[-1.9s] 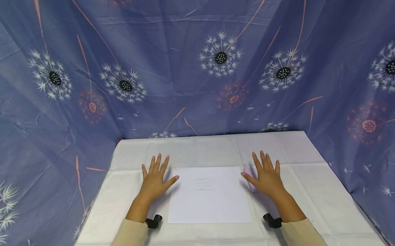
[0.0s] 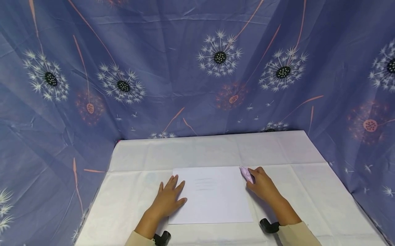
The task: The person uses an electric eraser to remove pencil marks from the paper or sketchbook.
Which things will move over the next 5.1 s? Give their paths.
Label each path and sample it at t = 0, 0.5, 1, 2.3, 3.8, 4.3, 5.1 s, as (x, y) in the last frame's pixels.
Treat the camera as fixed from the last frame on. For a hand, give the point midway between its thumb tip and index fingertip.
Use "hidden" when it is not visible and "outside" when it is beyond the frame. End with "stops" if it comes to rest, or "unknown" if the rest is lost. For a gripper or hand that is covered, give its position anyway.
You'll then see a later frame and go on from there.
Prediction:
lilac electric eraser: (248, 176) (244, 180) (239, 180) (230, 188) stops
right hand: (253, 176) (249, 181) (243, 180) (231, 189) stops

